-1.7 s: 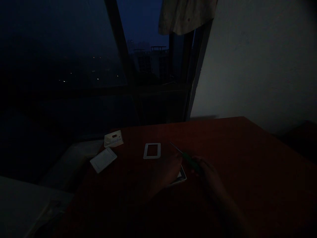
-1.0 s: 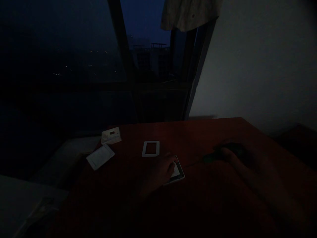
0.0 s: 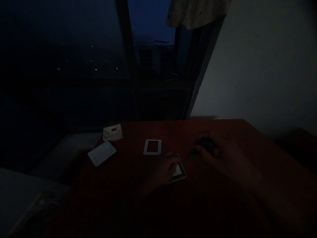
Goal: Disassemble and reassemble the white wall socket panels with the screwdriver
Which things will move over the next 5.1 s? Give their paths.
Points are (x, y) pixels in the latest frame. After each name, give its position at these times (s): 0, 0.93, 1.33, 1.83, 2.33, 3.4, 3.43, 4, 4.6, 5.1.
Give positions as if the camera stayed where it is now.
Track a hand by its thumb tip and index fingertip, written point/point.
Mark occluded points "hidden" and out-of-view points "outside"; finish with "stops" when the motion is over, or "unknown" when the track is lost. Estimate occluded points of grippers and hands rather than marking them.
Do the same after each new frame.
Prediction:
green-handled screwdriver: (196, 151) (191, 148) (187, 147) (189, 148) (204, 145) (199, 162) (200, 162) (200, 163) (200, 163) (204, 159)
left hand: (175, 164)/(180, 165) (170, 159)/(176, 157) (170, 159)/(176, 157) (171, 160)/(176, 157) (177, 165)/(181, 165) (178, 169)/(179, 170) (179, 169)/(180, 170) (143, 159)/(146, 159) (135, 165)/(138, 163) (164, 187)/(161, 159)
right hand: (199, 148)/(196, 141) (195, 152)/(186, 140) (191, 150)/(183, 143) (189, 145)/(187, 140) (213, 141)/(206, 131) (210, 160)/(208, 159) (210, 160)/(207, 160) (210, 162)/(208, 161) (210, 161)/(208, 161) (217, 155)/(214, 155)

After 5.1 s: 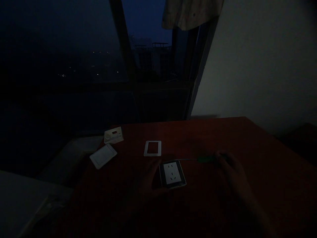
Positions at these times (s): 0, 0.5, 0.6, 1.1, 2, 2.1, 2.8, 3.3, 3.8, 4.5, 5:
green-handled screwdriver: (204, 159) (192, 161) (190, 161) (182, 163) (179, 160) (179, 160) (178, 161) (174, 164) (170, 158) (174, 161) (172, 161)
left hand: (165, 188)/(162, 160) (173, 189)/(167, 162) stops
right hand: (217, 155)/(215, 155) (198, 155)/(195, 151) (195, 154)/(193, 151) (185, 157)/(184, 153) (181, 151)/(180, 149) (181, 151)/(180, 148) (179, 152)/(180, 149) (169, 156)/(177, 151) (172, 159)/(160, 144) (173, 153)/(168, 144) (171, 151)/(165, 143)

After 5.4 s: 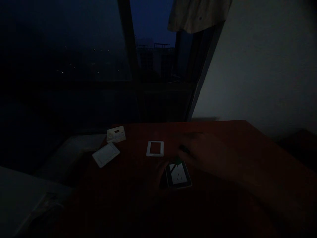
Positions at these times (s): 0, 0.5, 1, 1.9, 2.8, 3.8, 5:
right hand: (179, 152)/(174, 144) (179, 163)/(163, 144) (180, 159)/(172, 146) (177, 158)/(173, 146) (178, 155)/(171, 141) (185, 160)/(169, 148) (182, 154)/(177, 147)

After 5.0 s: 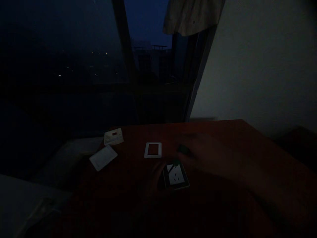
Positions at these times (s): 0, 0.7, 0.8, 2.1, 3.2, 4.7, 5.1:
green-handled screwdriver: (177, 161) (176, 157) (175, 155) (190, 158) (189, 159) (190, 163) (189, 161)
left hand: (171, 188)/(167, 162) (172, 187)/(166, 161) (172, 187)/(166, 160) (165, 175)/(167, 177) (169, 172)/(170, 173) (164, 180)/(163, 162) (176, 192)/(177, 167)
right hand: (179, 155)/(174, 148) (179, 165)/(165, 151) (171, 160)/(166, 148) (197, 155)/(197, 153) (197, 156)/(196, 154) (193, 168)/(187, 162) (187, 167)/(183, 164)

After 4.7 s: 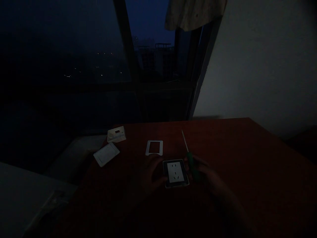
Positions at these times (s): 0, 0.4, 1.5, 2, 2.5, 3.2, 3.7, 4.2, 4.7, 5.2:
green-handled screwdriver: (191, 161) (190, 160) (188, 159) (188, 158) (189, 159) (198, 155) (200, 155) (197, 154) stops
white socket module with dark rim: (175, 173) (176, 174) (178, 179) (176, 180) (163, 171) (160, 176) stops
white plastic socket back box: (176, 177) (177, 176) (180, 172) (180, 177) (178, 179) (184, 165) (187, 167) (138, 136) (135, 139) (134, 139)
left hand: (165, 177)/(164, 160) (177, 189)/(178, 165) (181, 202)/(182, 169) (177, 195)/(181, 167) (163, 182)/(164, 158) (166, 189)/(166, 158) (187, 179)/(192, 155) (142, 144)/(142, 128) (133, 145)/(139, 130) (131, 144)/(137, 132)
right hand: (193, 167)/(187, 160) (187, 165)/(184, 162) (186, 165)/(184, 164) (186, 166)/(184, 164) (185, 166)/(183, 162) (192, 159)/(190, 157) (192, 158)/(192, 155) (191, 157)/(190, 155) stops

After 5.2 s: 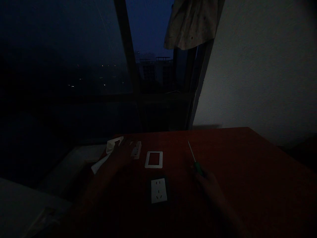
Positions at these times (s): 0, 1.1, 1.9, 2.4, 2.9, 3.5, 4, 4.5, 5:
green-handled screwdriver: (197, 167) (196, 168) (195, 168) (196, 168) (195, 169) (194, 170) (175, 183) (174, 183) (176, 182)
white square faceplate frame: (154, 159) (153, 159) (159, 188) (159, 191) (160, 194) (160, 194) (159, 193) (160, 193) (164, 192)
left hand: (131, 155)/(137, 142) (150, 167)/(154, 166) (159, 207)/(160, 196) unknown
right hand: (192, 170)/(191, 169) (191, 171)/(190, 169) (192, 173)/(192, 170) (192, 173)/(191, 171) (192, 173)/(191, 171) (190, 176)/(189, 173) (172, 187)/(169, 181) (172, 189)/(169, 178) (174, 187)/(171, 175)

